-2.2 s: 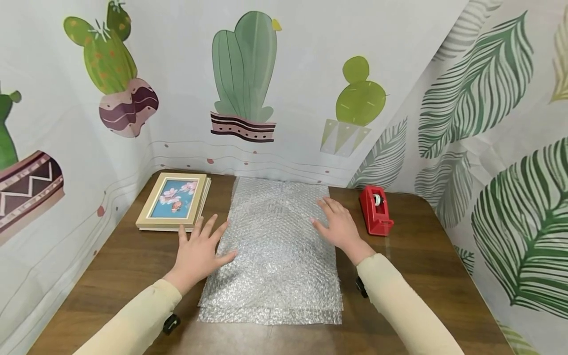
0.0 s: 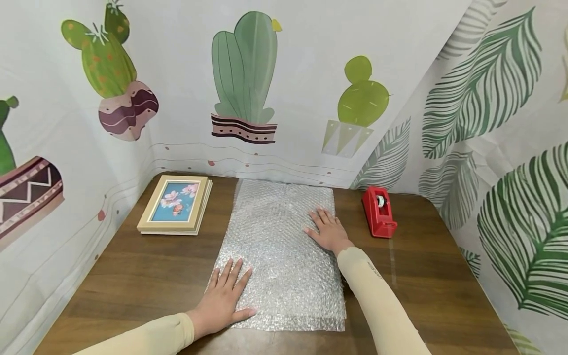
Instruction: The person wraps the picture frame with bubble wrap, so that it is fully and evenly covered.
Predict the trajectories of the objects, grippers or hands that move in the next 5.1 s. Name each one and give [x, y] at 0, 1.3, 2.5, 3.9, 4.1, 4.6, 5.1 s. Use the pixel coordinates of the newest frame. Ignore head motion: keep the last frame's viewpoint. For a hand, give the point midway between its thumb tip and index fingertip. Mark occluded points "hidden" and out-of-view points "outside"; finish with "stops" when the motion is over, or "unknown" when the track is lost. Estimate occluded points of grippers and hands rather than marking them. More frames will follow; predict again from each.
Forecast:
clear bubble wrap sheet: [280, 249] [284, 263] [275, 258] [270, 262] stops
left hand: [254, 291] [244, 304] [228, 287] [223, 283] [223, 281] [221, 280] [217, 254]

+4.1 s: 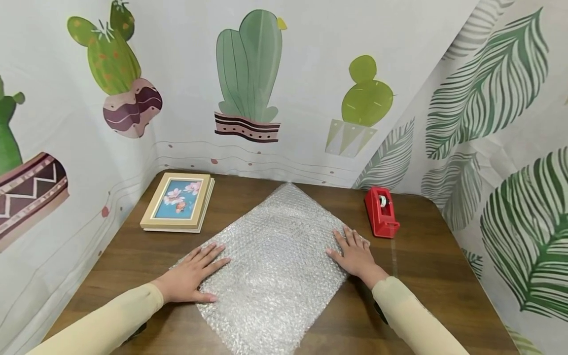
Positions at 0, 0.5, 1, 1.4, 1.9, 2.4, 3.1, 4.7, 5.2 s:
wooden picture frame with blue flower print: [177, 199] [177, 199] [177, 199] [177, 199] [177, 199] [177, 199] [179, 198] [180, 193] [185, 185]
left hand: [225, 279] [223, 278] [220, 251] [163, 200] [145, 202] [140, 205] [145, 209] [149, 208] [154, 205]
right hand: [332, 241] [331, 241] [335, 233] [323, 205] [269, 207] [229, 212] [205, 216] [201, 214] [210, 206]

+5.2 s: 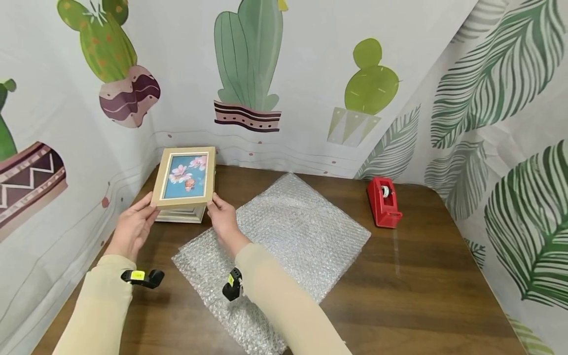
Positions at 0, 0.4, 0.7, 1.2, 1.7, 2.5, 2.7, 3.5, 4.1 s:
wooden picture frame with blue flower print: [186, 177] [194, 180] [204, 183] [230, 192] [248, 201] [268, 231] [272, 236] [278, 241] [278, 241]
left hand: [155, 196] [163, 203] [173, 207] [199, 216] [217, 227] [240, 257] [243, 260] [250, 266] [251, 266]
right hand: [211, 197] [221, 198] [232, 202] [258, 215] [275, 228] [295, 256] [298, 263] [305, 270] [305, 271]

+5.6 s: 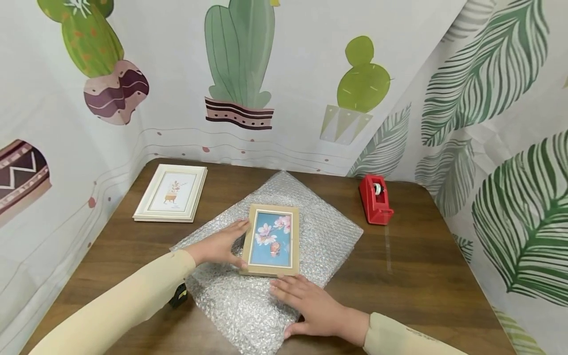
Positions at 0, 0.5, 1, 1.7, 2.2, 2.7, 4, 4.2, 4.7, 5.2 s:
clear bubble wrap sheet: [266, 251] [266, 251] [267, 252] [269, 242] stops
left hand: [249, 244] [249, 248] [249, 248] [252, 233] [251, 231] unknown
right hand: [277, 312] [273, 324] [277, 312] [281, 259] [284, 257] [283, 254] [310, 193] [309, 192] [304, 188] [282, 185]

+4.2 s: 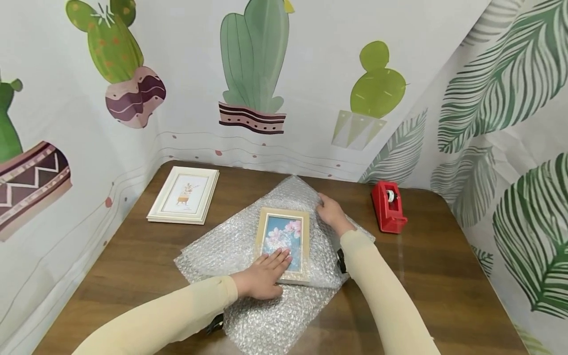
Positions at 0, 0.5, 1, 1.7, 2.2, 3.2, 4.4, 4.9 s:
right hand: [320, 197] [315, 192] [293, 189] [295, 224] [290, 242] [291, 243] [343, 225] [355, 229]

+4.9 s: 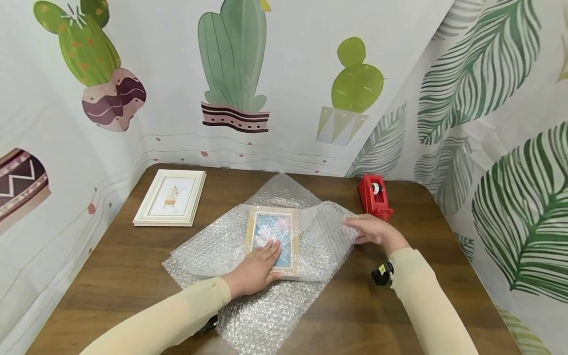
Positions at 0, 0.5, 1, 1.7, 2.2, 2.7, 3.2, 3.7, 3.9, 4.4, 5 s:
clear bubble wrap sheet: [268, 243] [267, 242] [262, 242] [256, 243] [256, 243] [255, 243] [255, 243] [254, 243] [254, 243] [255, 241] [259, 240]
left hand: [281, 263] [281, 263] [282, 263] [281, 265] [281, 263] [273, 260] [269, 270] [269, 265] [247, 271] [232, 270] [222, 226]
right hand: [342, 223] [331, 231] [308, 218] [271, 221] [268, 223] [271, 221] [272, 233] [272, 239] stops

